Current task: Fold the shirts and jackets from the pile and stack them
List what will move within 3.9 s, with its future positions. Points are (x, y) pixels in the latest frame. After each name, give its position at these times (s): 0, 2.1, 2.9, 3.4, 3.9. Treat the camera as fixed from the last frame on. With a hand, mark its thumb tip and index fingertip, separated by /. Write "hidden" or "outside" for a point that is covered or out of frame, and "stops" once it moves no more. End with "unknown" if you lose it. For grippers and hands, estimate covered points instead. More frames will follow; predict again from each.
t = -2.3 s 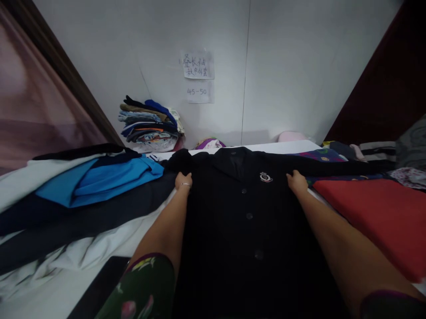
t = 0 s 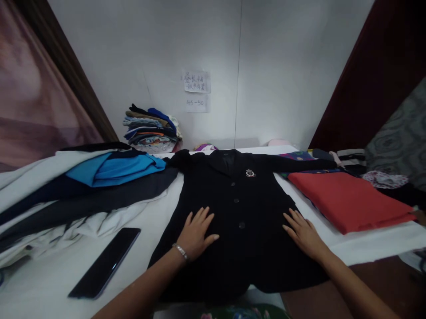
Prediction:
left hand: (213, 235)/(212, 216) (215, 237)/(216, 218) (243, 210)/(239, 209) (266, 195)/(265, 195) (261, 207)/(257, 207)

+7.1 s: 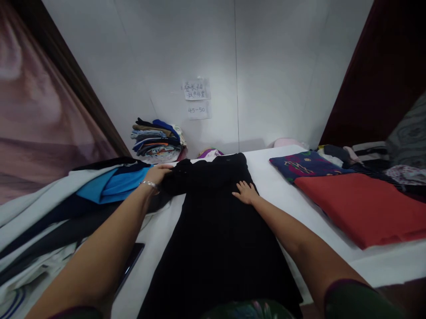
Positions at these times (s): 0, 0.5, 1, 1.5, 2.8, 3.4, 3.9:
left hand: (172, 176)/(172, 173) (241, 232)/(243, 214) (256, 255)/(257, 225) (258, 253)/(256, 227) (178, 204)/(176, 208) (180, 184)/(181, 190) (222, 198)/(227, 204)
right hand: (232, 193)/(237, 185) (235, 170)/(238, 164) (229, 171)/(233, 167) (234, 183)/(237, 176) (239, 209)/(240, 200) (238, 208)/(239, 200) (242, 208)/(241, 193)

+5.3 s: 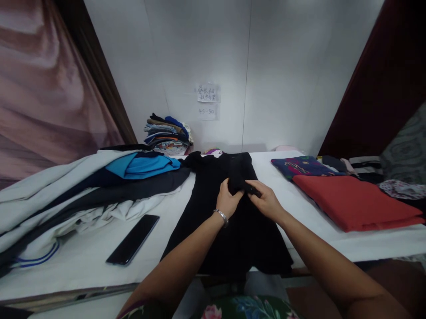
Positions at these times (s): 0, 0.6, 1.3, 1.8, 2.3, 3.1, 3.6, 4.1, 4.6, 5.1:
left hand: (241, 190)/(232, 178) (228, 198)/(238, 189) (240, 208)/(242, 202) (241, 203)/(238, 196) (239, 203)/(238, 197) (245, 206)/(244, 196) (239, 198)/(235, 193) (236, 207)/(238, 197) (261, 226)/(260, 208) (262, 223)/(260, 207)
right hand: (252, 194)/(244, 181) (269, 198)/(255, 181) (253, 177)/(250, 177) (241, 170)/(243, 170) (238, 175)/(240, 177) (250, 167)/(251, 171) (250, 184)/(261, 178) (260, 195)/(261, 184) (240, 169)/(245, 162) (236, 169)/(240, 166)

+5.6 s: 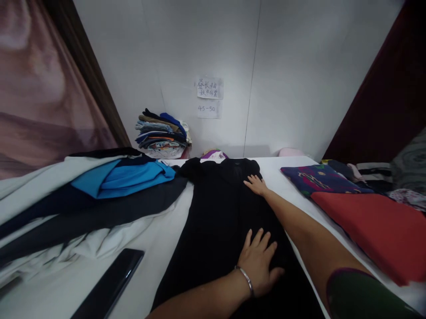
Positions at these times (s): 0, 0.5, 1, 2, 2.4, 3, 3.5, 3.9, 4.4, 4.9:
black buttoned blazer with crest: (230, 235) (230, 235) (230, 235) (230, 235) (239, 244) (234, 226) (235, 231) (238, 242) stops
left hand: (286, 273)/(279, 243) (285, 270)/(278, 243) (284, 269)/(279, 245) (211, 239)/(208, 223) (196, 203)/(194, 198) (196, 166)/(187, 159) (213, 197)/(218, 196) (213, 224)/(218, 220) (184, 264)/(185, 245) (179, 264)/(172, 248)
right hand: (244, 182)/(247, 177) (248, 204)/(252, 194) (266, 214)/(265, 204) (278, 227)/(283, 210) (268, 227)/(266, 206) (257, 238)/(254, 217) (257, 237)/(254, 217) (260, 228)/(255, 215) (253, 187)/(247, 174) (249, 175)/(247, 170)

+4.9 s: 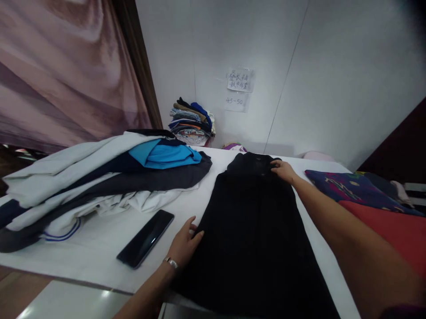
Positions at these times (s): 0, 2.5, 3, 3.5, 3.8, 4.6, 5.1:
black buttoned blazer with crest: (250, 228) hidden (265, 229) (261, 221) (262, 218) (261, 226) (261, 226)
right hand: (272, 169)/(269, 164) (275, 236)/(265, 232) (265, 209)/(266, 193) (268, 223)/(265, 209) (267, 223)/(264, 210) (265, 228)/(262, 213) (266, 233)/(263, 216)

